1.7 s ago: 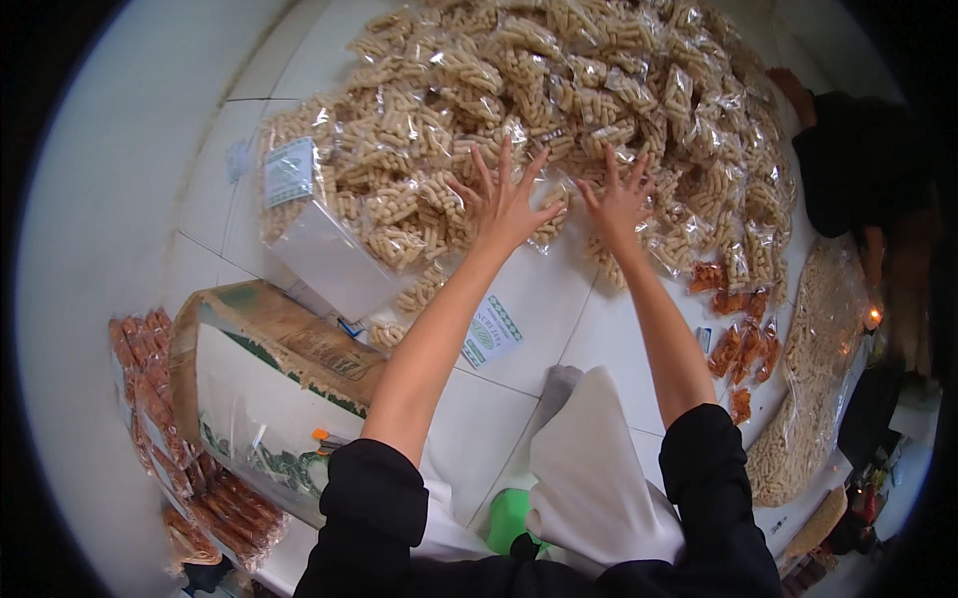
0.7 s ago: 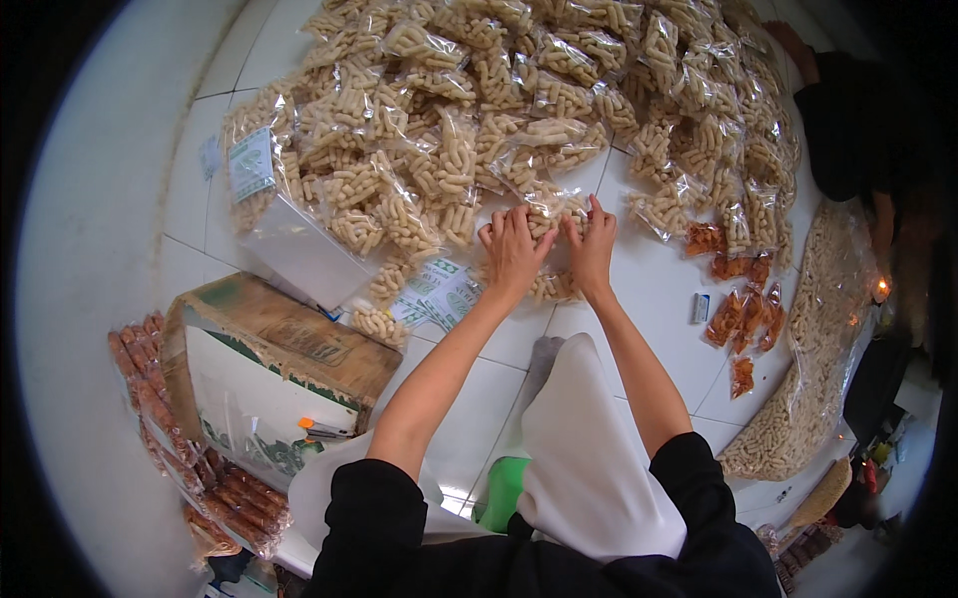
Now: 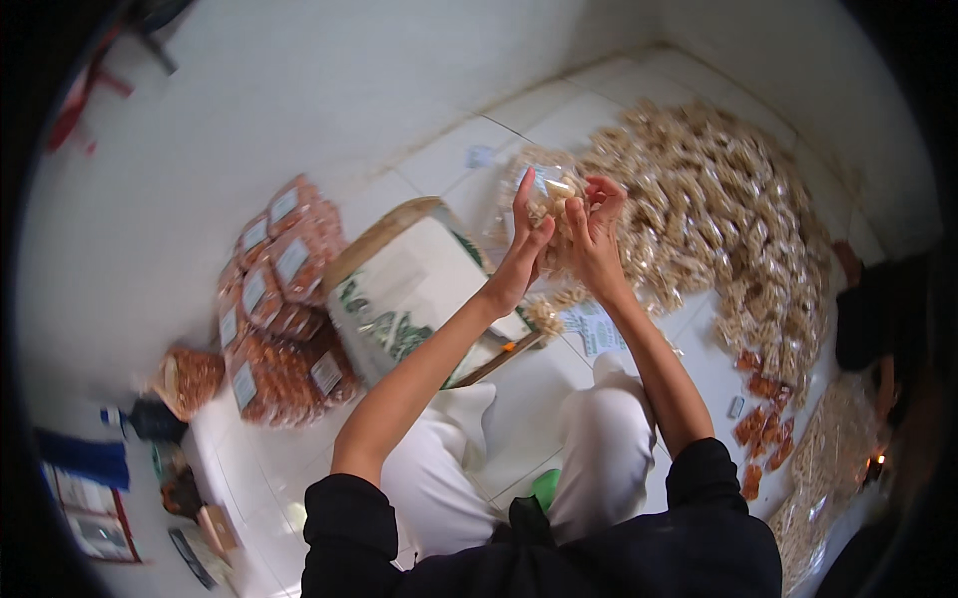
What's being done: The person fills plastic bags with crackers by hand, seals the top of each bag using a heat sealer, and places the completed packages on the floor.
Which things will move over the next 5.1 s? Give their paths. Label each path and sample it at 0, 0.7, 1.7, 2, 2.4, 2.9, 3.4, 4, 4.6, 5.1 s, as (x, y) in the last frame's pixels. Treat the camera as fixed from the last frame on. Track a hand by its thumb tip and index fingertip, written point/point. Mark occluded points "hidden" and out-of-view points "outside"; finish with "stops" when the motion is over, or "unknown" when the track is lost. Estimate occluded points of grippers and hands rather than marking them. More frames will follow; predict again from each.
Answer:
small clear packets of pale crackers: (557, 197) (345, 312) (355, 348) (434, 314) (441, 328) (417, 355) (424, 361) (400, 322) (369, 301) (373, 268)
large clear plastic bag: (397, 317) (397, 317) (397, 317) (397, 317) (416, 329) (402, 327) (379, 361) (389, 331) (372, 325) (382, 323)
left hand: (544, 215)/(530, 176) (317, 308)/(343, 280) (331, 317)/(345, 310) (440, 366)/(423, 351) (415, 360)/(405, 355) (417, 341)/(412, 342) (398, 348)/(395, 350) (379, 346)/(385, 335) (355, 356)/(325, 350) (415, 356)/(383, 338)
right hand: (569, 198)/(590, 175) (370, 341)/(351, 276) (377, 367)/(360, 318) (434, 326)/(456, 292) (445, 344)/(462, 307) (436, 371)/(427, 330) (436, 372)/(438, 338) (407, 338)/(410, 323) (376, 315)/(387, 292) (386, 271)/(395, 241)

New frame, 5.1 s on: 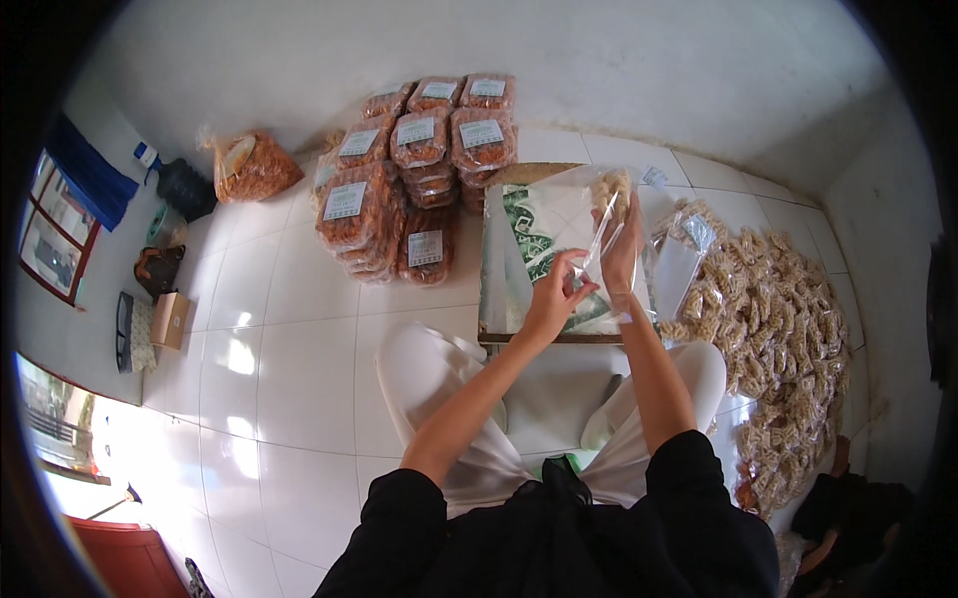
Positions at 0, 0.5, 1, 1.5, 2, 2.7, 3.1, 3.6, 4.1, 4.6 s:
small clear packets of pale crackers: (611, 194) (578, 185) (540, 235) (541, 241) (541, 237) (552, 246) stops
large clear plastic bag: (576, 239) (561, 242) (540, 265) (538, 276) (542, 273) (553, 283) (565, 281) (557, 282) stops
small clear packets of pale crackers: hidden hidden hidden hidden hidden hidden (721, 401) (703, 400) (719, 382) (749, 276)
left hand: (593, 284)/(578, 250) (547, 274)/(517, 251) (521, 259)/(518, 246) (521, 275)/(523, 257) (526, 276)/(528, 255) (526, 273)/(535, 253) (571, 243)/(582, 227) (699, 390)/(712, 384) (705, 375)/(707, 358) (715, 248)/(711, 226)
right hand: (618, 205)/(630, 189) (569, 207)/(595, 184) (537, 255)/(557, 232) (540, 271)/(556, 239) (539, 273)/(550, 238) (559, 352)/(554, 324) (756, 364)/(758, 351) (690, 421)/(708, 410) (707, 410)/(725, 403) (712, 294)/(735, 268)

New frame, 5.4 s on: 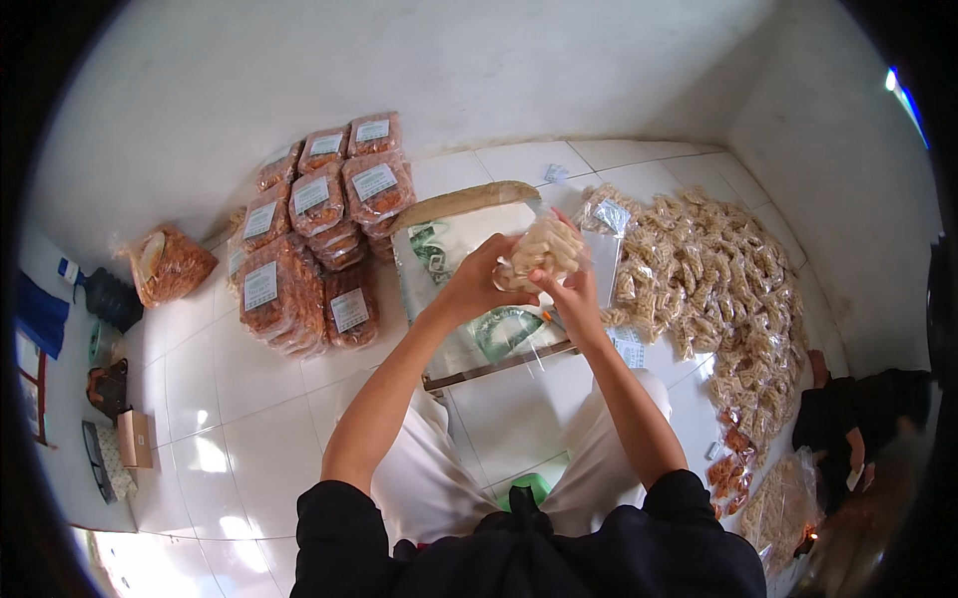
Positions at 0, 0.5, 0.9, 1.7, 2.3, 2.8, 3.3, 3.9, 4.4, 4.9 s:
large clear plastic bag: (494, 317) (494, 317) (494, 317) (494, 317) (494, 317) (490, 308) (481, 308) (482, 313) (491, 306) (488, 293)
small clear packets of pale crackers: (542, 254) (521, 275) (513, 253) (490, 293) (586, 362) (529, 413) (528, 373) (481, 325) (465, 288) (457, 271)
left hand: (540, 298)/(522, 224) (497, 301)/(500, 259) (500, 272)/(479, 211) (466, 243)/(485, 254) (530, 397)/(518, 356) (521, 369)/(523, 345) (517, 362)/(520, 337) (459, 298)/(432, 298) (473, 292)/(448, 286) (476, 288)/(443, 276)
right hand: (532, 268)/(548, 230) (525, 318)/(538, 233) (526, 273)/(542, 234) (481, 314)/(503, 262) (582, 367)/(601, 361) (537, 410)/(540, 407) (516, 371)/(524, 362) (477, 336)/(488, 319) (476, 317)/(486, 288) (485, 329)/(473, 312)

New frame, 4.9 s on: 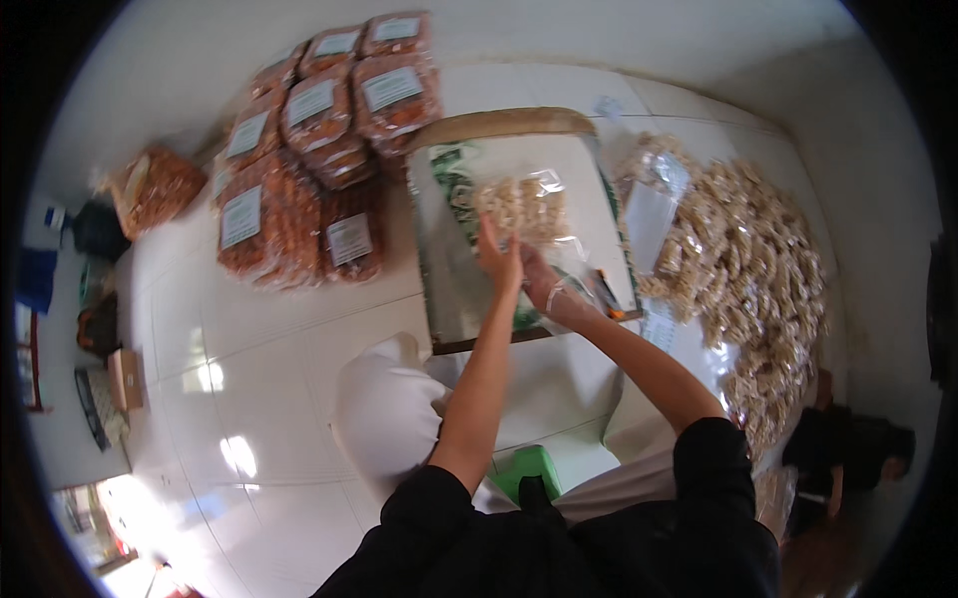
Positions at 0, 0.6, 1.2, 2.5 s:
small clear packets of pale crackers: (498, 209) (504, 231) stops
small clear packets of pale crackers: hidden (726, 295) (709, 283) (640, 220)
left hand: (518, 232)/(479, 211) (703, 301)/(718, 264) (687, 297)/(691, 265) (602, 164)/(630, 175)
right hand: (520, 283)/(510, 262) (720, 330)/(720, 322) (700, 297)/(719, 301) (603, 281)/(672, 194)

